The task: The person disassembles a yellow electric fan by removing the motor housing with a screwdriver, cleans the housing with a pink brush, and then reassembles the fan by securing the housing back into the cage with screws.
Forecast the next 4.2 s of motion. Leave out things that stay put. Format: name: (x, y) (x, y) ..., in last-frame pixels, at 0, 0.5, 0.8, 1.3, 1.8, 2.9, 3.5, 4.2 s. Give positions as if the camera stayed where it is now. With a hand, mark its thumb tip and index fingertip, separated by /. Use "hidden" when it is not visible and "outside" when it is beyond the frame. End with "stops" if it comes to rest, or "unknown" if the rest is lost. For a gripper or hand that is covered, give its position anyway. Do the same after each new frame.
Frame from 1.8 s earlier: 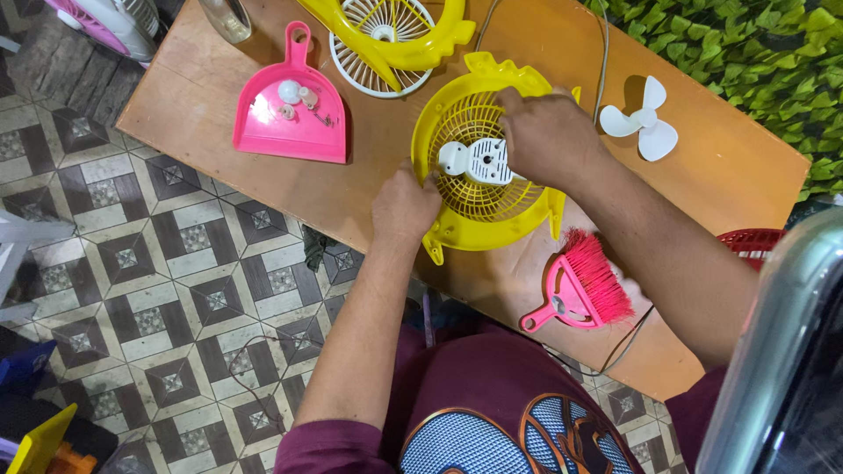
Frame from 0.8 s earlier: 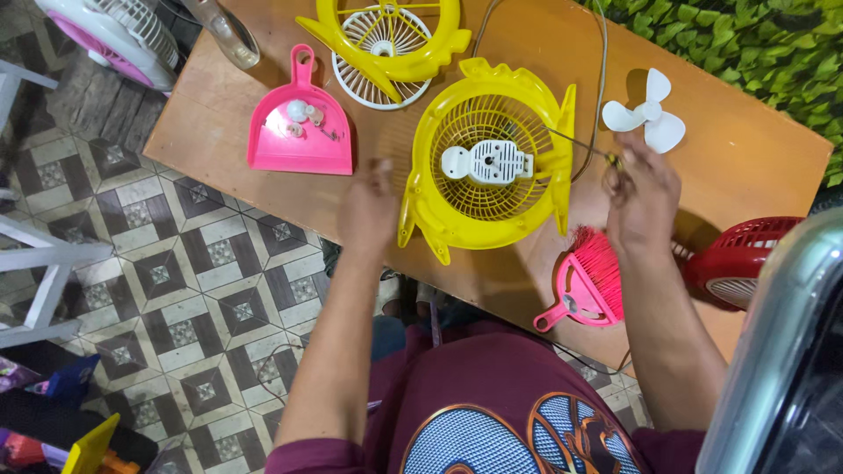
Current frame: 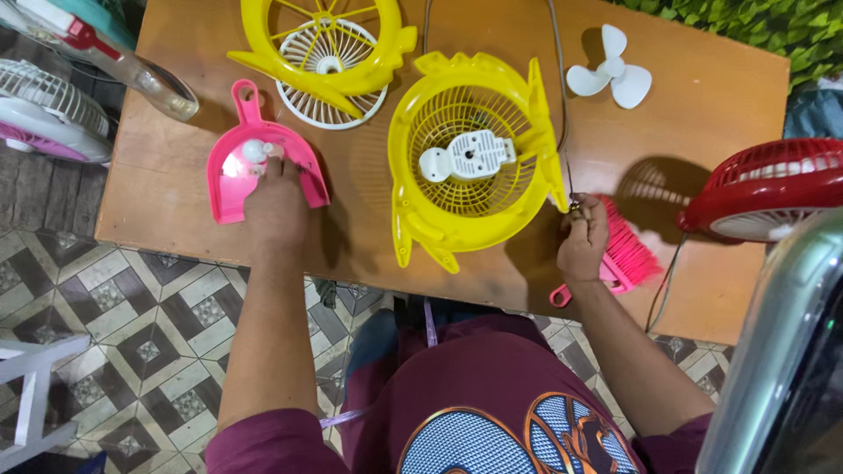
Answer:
yellow-handled screwdriver: (573, 198) (575, 204) (653, 194) (647, 219) (638, 206) (516, 159) (500, 173) (505, 174)
left hand: (289, 188)/(285, 167) (326, 200)/(315, 190) (419, 173)/(416, 152) (473, 163)/(485, 151) (492, 168)/(510, 134) (425, 221)/(422, 205) (429, 225)/(417, 196) (429, 225)/(414, 196)
right hand: (576, 211)/(573, 198) (577, 206)/(588, 192) (661, 199)/(662, 192) (664, 224)/(662, 216) (652, 210)/(650, 202) (509, 163)/(516, 150) (503, 172)/(520, 162) (518, 178)/(526, 127)

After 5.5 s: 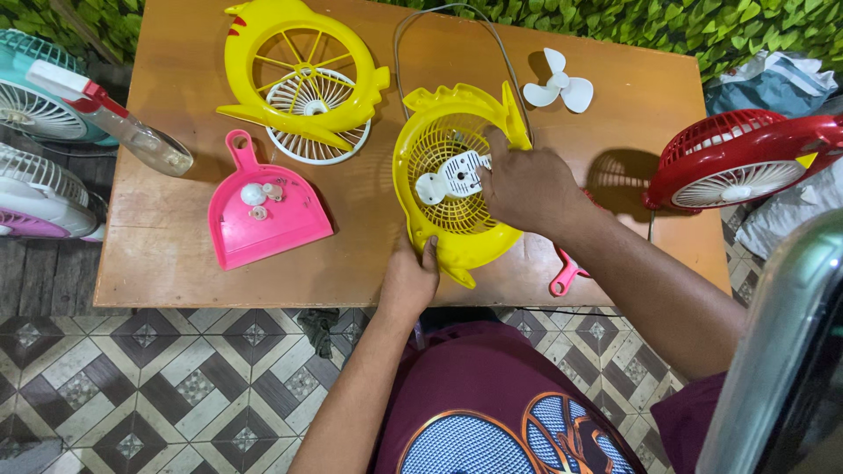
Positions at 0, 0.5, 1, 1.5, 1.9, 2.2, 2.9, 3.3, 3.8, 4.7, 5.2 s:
yellow fan cage with white motor housing: (461, 176) (462, 181) (457, 181) (459, 179) (459, 179) (459, 179) (459, 179) (459, 179) (459, 179) (443, 172) (443, 170)
yellow-handled screwdriver: hidden hidden (500, 179) (571, 206) (559, 214) (557, 219) (556, 218) (557, 215) (569, 205) (578, 197) (576, 201)
left hand: (431, 241)/(410, 218) (430, 241)/(411, 217) (424, 238)/(404, 215) (328, 219)/(322, 213) (244, 221)/(229, 222) (249, 233)/(225, 225) (300, 234)/(292, 229) (418, 214)/(417, 200) (512, 152)/(514, 144) (494, 150)/(493, 155) (492, 150)/(493, 152)
right hand: (488, 170)/(493, 138) (491, 167)/(509, 142) (504, 159)/(507, 141) (576, 215)/(574, 199) (563, 219)/(569, 203) (562, 221)/(569, 205) (558, 219)/(567, 203) (561, 218)/(567, 203) (577, 210)/(576, 196) (589, 203)/(583, 190) (587, 207)/(581, 194)

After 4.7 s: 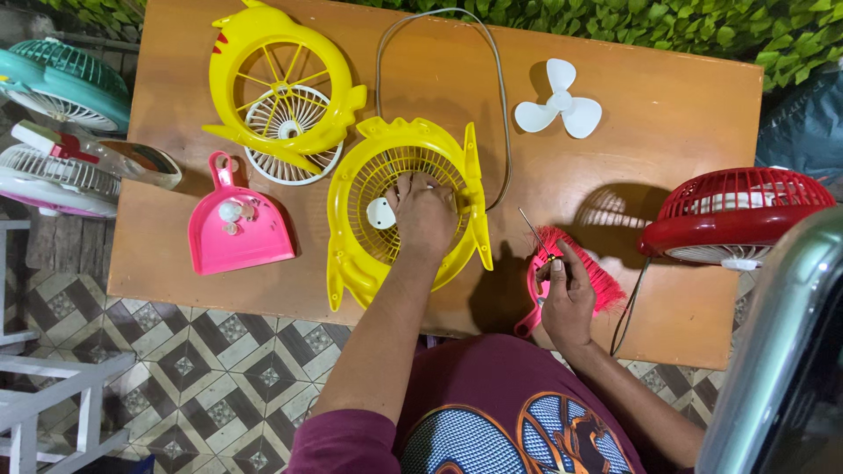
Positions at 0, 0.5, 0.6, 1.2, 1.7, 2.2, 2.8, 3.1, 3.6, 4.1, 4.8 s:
yellow fan cage with white motor housing: (406, 205) (405, 205) (405, 206) (404, 208) (406, 208) (405, 206) (407, 206) (410, 205) (396, 217) stops
yellow-handled screwdriver: (547, 253) (545, 257) (546, 258) (549, 258) (551, 261) (556, 256) (581, 211) (573, 208) (488, 204) (473, 181) (434, 204)
left hand: (449, 198)/(450, 201) (448, 197)/(452, 197) (447, 197)/(452, 198) (448, 200)/(450, 202) (446, 199)/(450, 201) (449, 199)/(440, 197) (449, 196)/(432, 186) (452, 190)/(435, 186) (326, 252)/(294, 239) (343, 269)/(342, 266) (342, 271)/(342, 264)
right hand: (556, 264)/(556, 244) (554, 267)/(555, 247) (554, 268)/(555, 248) (558, 269)/(559, 250) (560, 271)/(561, 251) (565, 268)/(568, 247) (593, 220)/(596, 198) (583, 215)/(586, 194) (489, 196)/(489, 173) (469, 178)/(467, 157) (429, 192)/(425, 162)

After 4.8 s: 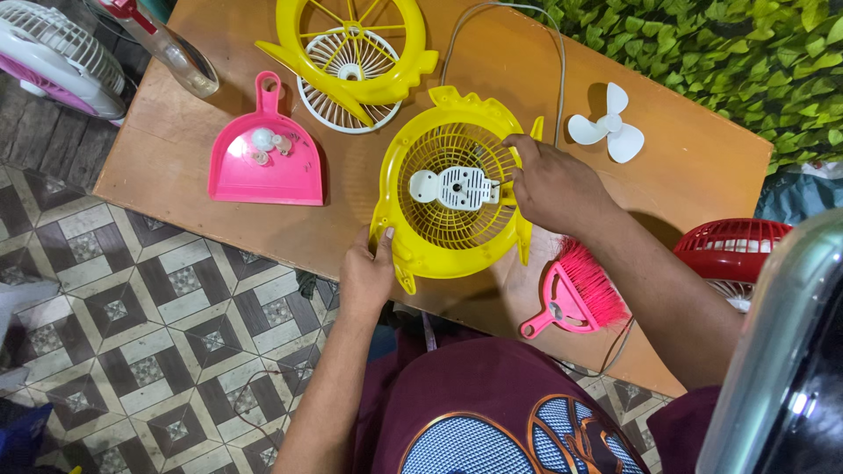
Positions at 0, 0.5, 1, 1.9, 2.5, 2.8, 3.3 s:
right hand: (510, 169)/(512, 140) (505, 168)/(506, 149) (528, 185)/(523, 147) (507, 176)/(510, 150) (525, 178)/(511, 145) (515, 181)/(505, 146) (504, 178)/(510, 153)

